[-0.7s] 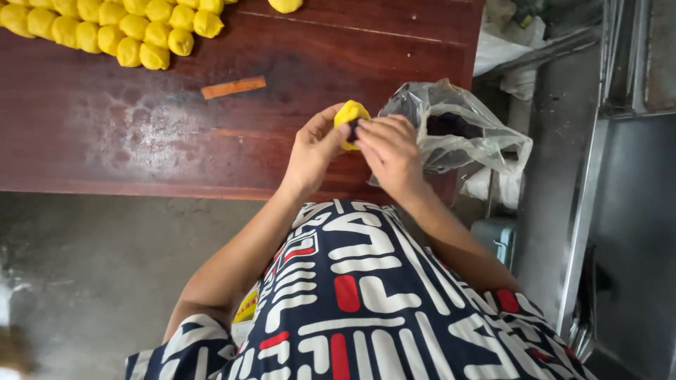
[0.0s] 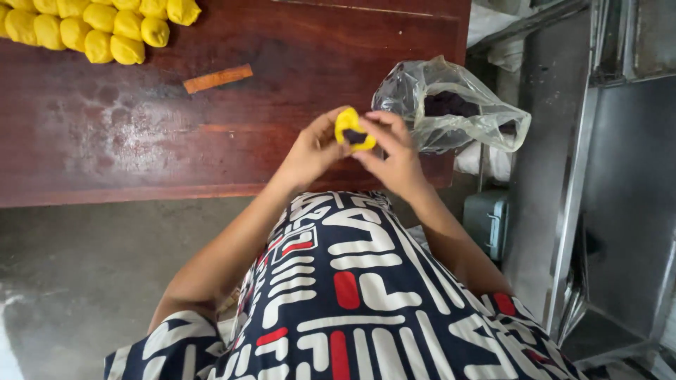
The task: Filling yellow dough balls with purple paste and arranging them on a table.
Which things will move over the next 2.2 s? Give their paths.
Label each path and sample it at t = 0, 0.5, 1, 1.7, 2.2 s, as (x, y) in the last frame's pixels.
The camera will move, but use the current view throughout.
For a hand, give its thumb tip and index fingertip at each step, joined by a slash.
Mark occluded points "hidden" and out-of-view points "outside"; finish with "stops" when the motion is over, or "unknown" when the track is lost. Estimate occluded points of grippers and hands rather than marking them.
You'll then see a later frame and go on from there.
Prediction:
yellow dough ball with purple filling: (354, 130) (307, 133) (303, 131) (316, 124) (325, 118)
left hand: (348, 146)/(348, 111) (299, 136)/(305, 124) (302, 141)/(300, 134) (248, 133)/(233, 113) (251, 116)/(243, 100)
right hand: (359, 151)/(362, 122) (318, 147)/(320, 114) (314, 139)/(310, 132) (260, 132)/(258, 87) (329, 122)/(324, 97)

